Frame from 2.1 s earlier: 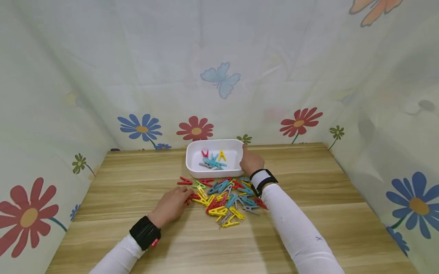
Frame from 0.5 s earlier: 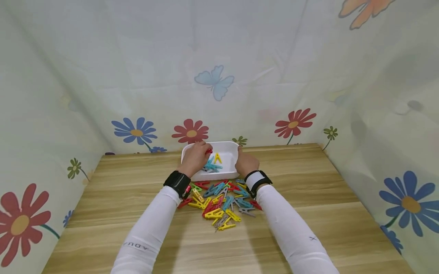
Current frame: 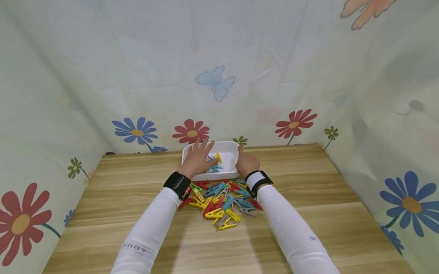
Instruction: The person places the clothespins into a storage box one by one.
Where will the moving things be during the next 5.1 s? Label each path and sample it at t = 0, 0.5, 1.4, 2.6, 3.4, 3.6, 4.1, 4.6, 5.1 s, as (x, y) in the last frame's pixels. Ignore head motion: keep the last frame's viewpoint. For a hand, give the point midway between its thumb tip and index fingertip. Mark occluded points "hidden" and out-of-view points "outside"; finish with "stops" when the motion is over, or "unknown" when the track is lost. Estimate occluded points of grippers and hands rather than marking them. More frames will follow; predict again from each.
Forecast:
yellow clothespin: (196, 205) (196, 205) (200, 203) (213, 164) stops

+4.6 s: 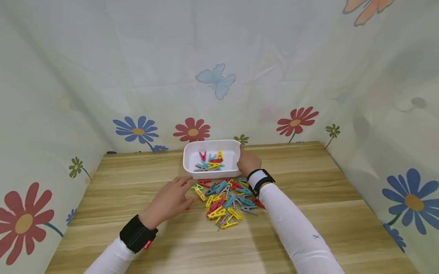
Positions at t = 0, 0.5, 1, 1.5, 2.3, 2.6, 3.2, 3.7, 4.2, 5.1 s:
red clothespin: (187, 207) (187, 206) (187, 210) (184, 184) (210, 151) (210, 152) hidden hidden (204, 166) (204, 166)
left hand: (201, 188) (194, 203) (190, 207) (189, 184) (215, 152) (216, 153) (217, 152) (217, 154) (223, 192) (222, 221)

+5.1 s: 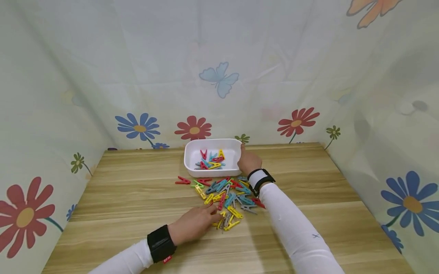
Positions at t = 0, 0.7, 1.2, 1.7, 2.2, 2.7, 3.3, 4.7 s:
yellow clothespin: (219, 213) (216, 185) (214, 162) (213, 151) (213, 162) stops
left hand: (222, 219) (215, 195) (216, 163) (219, 150) (223, 153) (225, 152) (226, 184) (215, 208)

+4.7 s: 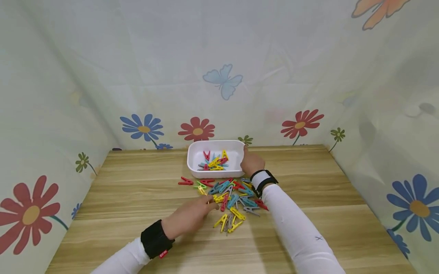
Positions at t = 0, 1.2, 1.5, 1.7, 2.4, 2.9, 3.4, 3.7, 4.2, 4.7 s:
red clothespin: (209, 202) (215, 154) (213, 154) (212, 155) (208, 155) stops
red clothespin: (185, 182) (185, 182) (185, 182) (185, 182) (185, 182) (185, 182) (189, 184) (187, 191) (193, 183) (210, 159)
left hand: (217, 209) (220, 157) (221, 157) (222, 157) (209, 158) (192, 169) (194, 184) (192, 191) (201, 182) (216, 160)

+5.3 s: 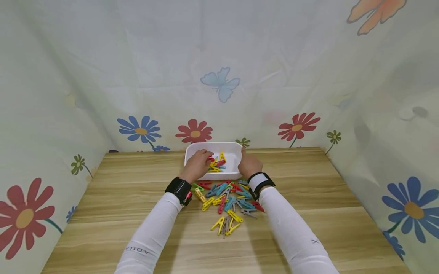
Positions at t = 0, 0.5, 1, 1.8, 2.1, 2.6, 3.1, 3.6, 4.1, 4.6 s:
yellow clothespin: (235, 216) (235, 216) (235, 216) (235, 216) (235, 216) (235, 216) (236, 214) (237, 215) (225, 207) (223, 159)
yellow clothespin: (233, 227) (233, 227) (233, 227) (233, 227) (233, 227) (233, 227) (231, 232) (228, 228) (237, 221) (238, 220)
left hand: (216, 158) (195, 151) (192, 156) stops
right hand: (245, 155) (245, 156) (245, 156) (241, 172) (232, 209) (230, 227) (231, 226) (234, 229) (232, 211) (228, 166)

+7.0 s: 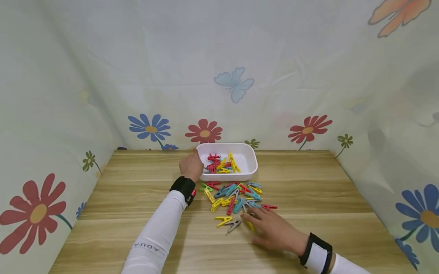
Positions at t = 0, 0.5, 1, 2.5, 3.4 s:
yellow clothespin: (250, 224) (249, 224) (247, 222) (225, 159) (221, 155)
right hand: (248, 226) (251, 229) (250, 222) (227, 158) (239, 163)

